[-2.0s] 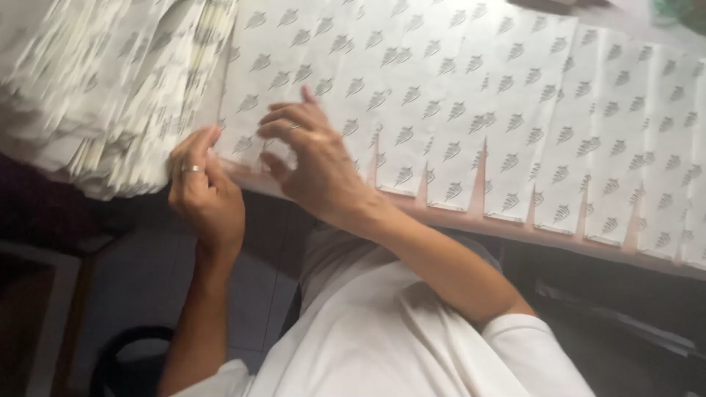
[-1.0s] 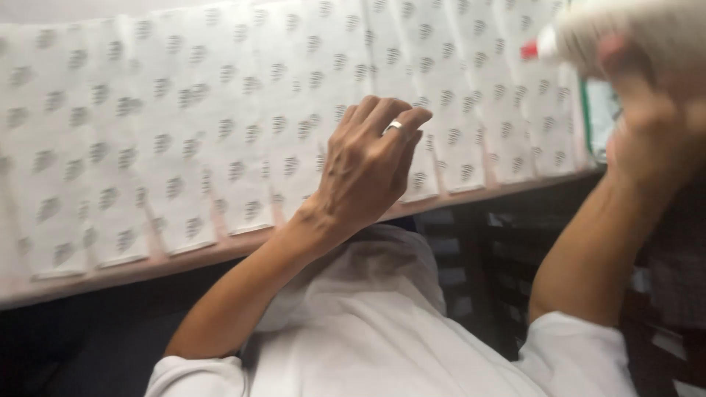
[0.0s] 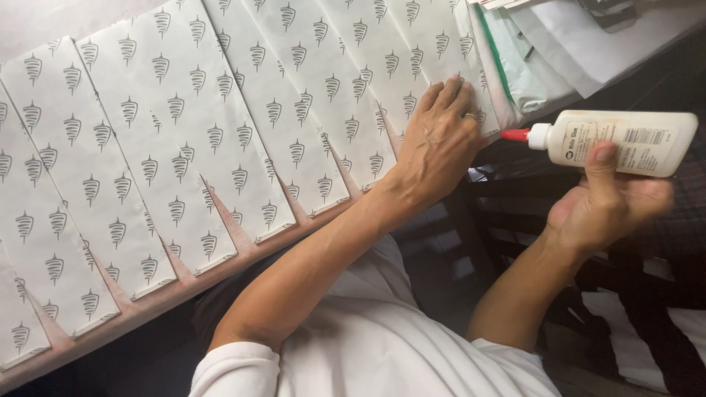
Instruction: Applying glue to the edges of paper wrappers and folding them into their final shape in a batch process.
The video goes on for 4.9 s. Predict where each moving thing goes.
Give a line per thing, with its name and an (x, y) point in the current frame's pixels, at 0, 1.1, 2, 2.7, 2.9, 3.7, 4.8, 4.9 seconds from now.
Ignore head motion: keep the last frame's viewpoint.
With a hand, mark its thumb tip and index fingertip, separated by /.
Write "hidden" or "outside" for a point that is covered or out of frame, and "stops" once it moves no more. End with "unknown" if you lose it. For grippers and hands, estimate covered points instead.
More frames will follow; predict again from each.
white glue bottle with red nozzle: (612, 142) (592, 123) (584, 125) (586, 126) (573, 125) (560, 140) (512, 147) (495, 149)
left hand: (475, 125)/(464, 125) (460, 147)/(452, 142) (486, 155)/(457, 132) (434, 125)/(459, 120) (440, 124)/(458, 118) (429, 147)/(414, 160) (408, 158)/(414, 160) (407, 155)/(416, 156)
right hand: (602, 138)/(625, 125) (575, 116)/(627, 112) (571, 123)/(620, 115) (572, 122)/(625, 110) (561, 123)/(605, 110) (552, 141)/(579, 130) (502, 153)/(534, 145) (485, 155)/(518, 157)

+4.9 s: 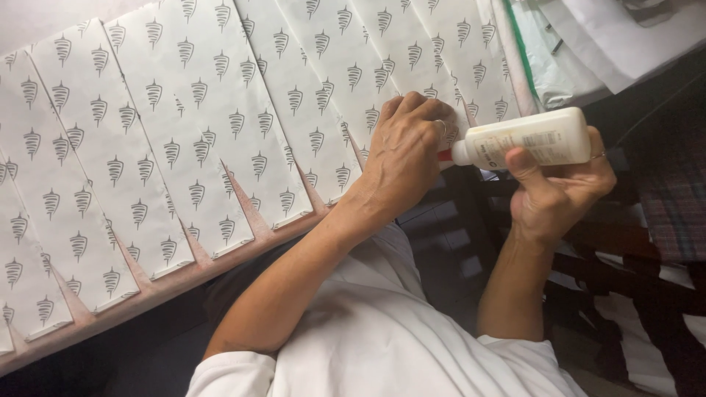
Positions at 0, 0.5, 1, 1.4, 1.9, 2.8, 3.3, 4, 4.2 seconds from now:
white glue bottle with red nozzle: (521, 141) (598, 138) (508, 143) (457, 155) (486, 147) (477, 142) (393, 168) (395, 167) (434, 157)
left hand: (428, 146)/(437, 147) (416, 133)/(452, 123) (398, 178)/(383, 174) (392, 186)/(389, 174) (373, 162)/(387, 169) (328, 177)/(317, 206) (344, 205)/(333, 187) (308, 191)/(316, 203) (309, 187)/(318, 202)
right hand: (511, 147)/(544, 150) (590, 136)/(613, 120) (506, 150)/(576, 139) (440, 170)/(480, 159) (476, 157)/(526, 141) (480, 158)/(525, 134) (381, 188)/(425, 176) (390, 186)/(426, 169) (426, 172)/(461, 144)

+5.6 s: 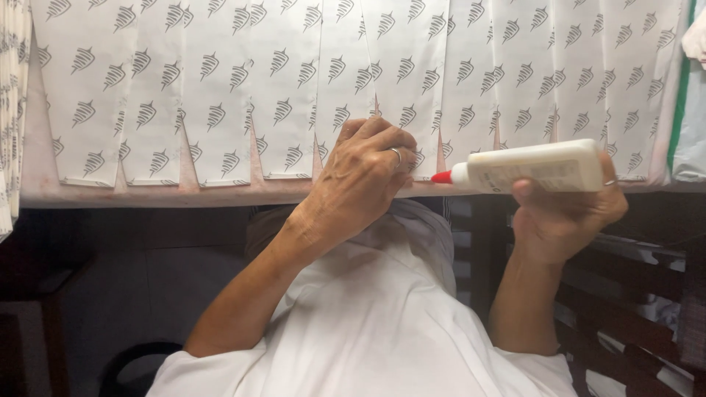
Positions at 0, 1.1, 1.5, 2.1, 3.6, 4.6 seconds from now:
white glue bottle with red nozzle: (529, 169) (450, 157) (408, 156) (406, 159) (386, 142) (351, 137)
left hand: (411, 171)/(407, 172) (346, 179)/(328, 181) (341, 185)/(335, 174) (332, 168)/(341, 172) (281, 177)/(260, 178) (214, 165)/(203, 162)
right hand: (519, 186)/(588, 157) (440, 174)/(488, 144) (399, 174)/(440, 143) (394, 177)/(429, 144) (376, 158)/(420, 152) (340, 150)/(378, 134)

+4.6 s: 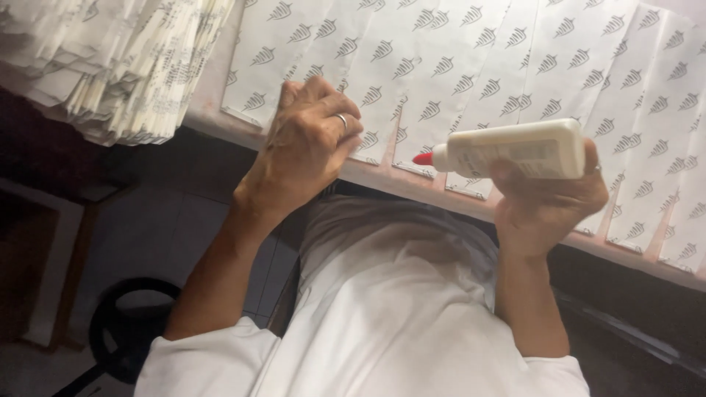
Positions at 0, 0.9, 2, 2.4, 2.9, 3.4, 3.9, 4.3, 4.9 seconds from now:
white glue bottle with red nozzle: (511, 152) (458, 137) (402, 114) (325, 102) (369, 108) (321, 105) (334, 95) (281, 77) (232, 71)
left hand: (363, 138)/(356, 133) (355, 157)/(350, 141) (297, 129)/(289, 119) (280, 149)/(284, 128) (293, 134)/(286, 123) (267, 119)/(286, 123) (235, 97)/(228, 93) (233, 91)/(229, 103) (222, 132)/(227, 112)
right hand: (497, 161)/(538, 157) (448, 148)/(488, 149) (396, 125)/(430, 115) (321, 118)/(363, 114) (365, 117)/(401, 105) (324, 124)/(361, 92) (335, 106)/(373, 98) (284, 91)/(318, 63) (234, 88)/(272, 73)

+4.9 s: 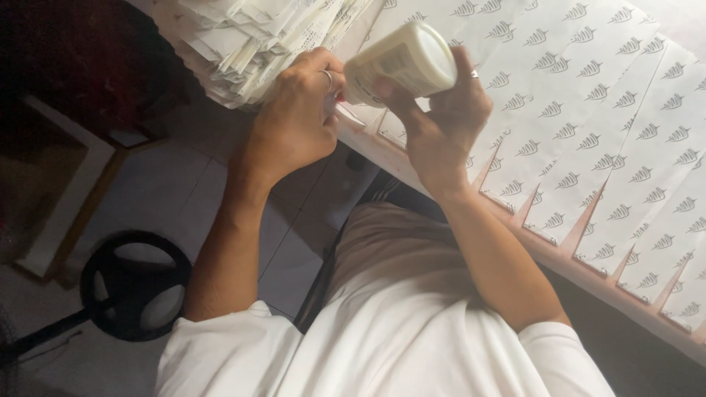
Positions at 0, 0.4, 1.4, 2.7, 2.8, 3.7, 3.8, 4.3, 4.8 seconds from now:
white glue bottle with red nozzle: (397, 66) (439, 92) (427, 80) hidden hidden outside stops
left hand: (331, 117)/(347, 99) (336, 109)/(352, 83) (317, 94)/(353, 80) outside outside outside outside outside outside
right hand: (382, 81)/(420, 75) (418, 105)/(459, 110) (401, 97)/(439, 82) unknown

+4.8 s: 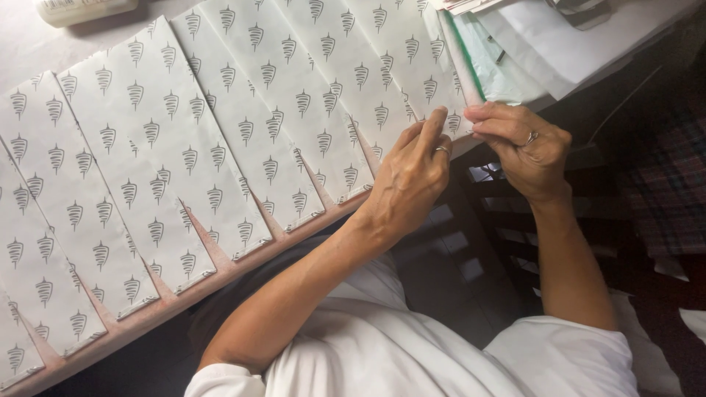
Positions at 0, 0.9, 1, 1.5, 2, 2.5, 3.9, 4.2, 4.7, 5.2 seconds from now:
left hand: (443, 150)/(441, 143) (431, 144)/(431, 135) (432, 142)/(431, 132) (441, 129)/(438, 119) (437, 141)/(436, 117) (432, 143)/(434, 117) (389, 178)/(389, 178) (389, 177)/(385, 178) (381, 168)/(381, 166) (408, 159)/(385, 144)
right hand: (465, 129)/(467, 126) (461, 120)/(477, 122) (454, 121)/(479, 114) (476, 112)/(483, 112) (450, 113)/(476, 105) (466, 103)/(479, 107) (417, 162)/(417, 156) (416, 160)/(418, 158) (404, 154)/(429, 145) (413, 136)/(428, 139)

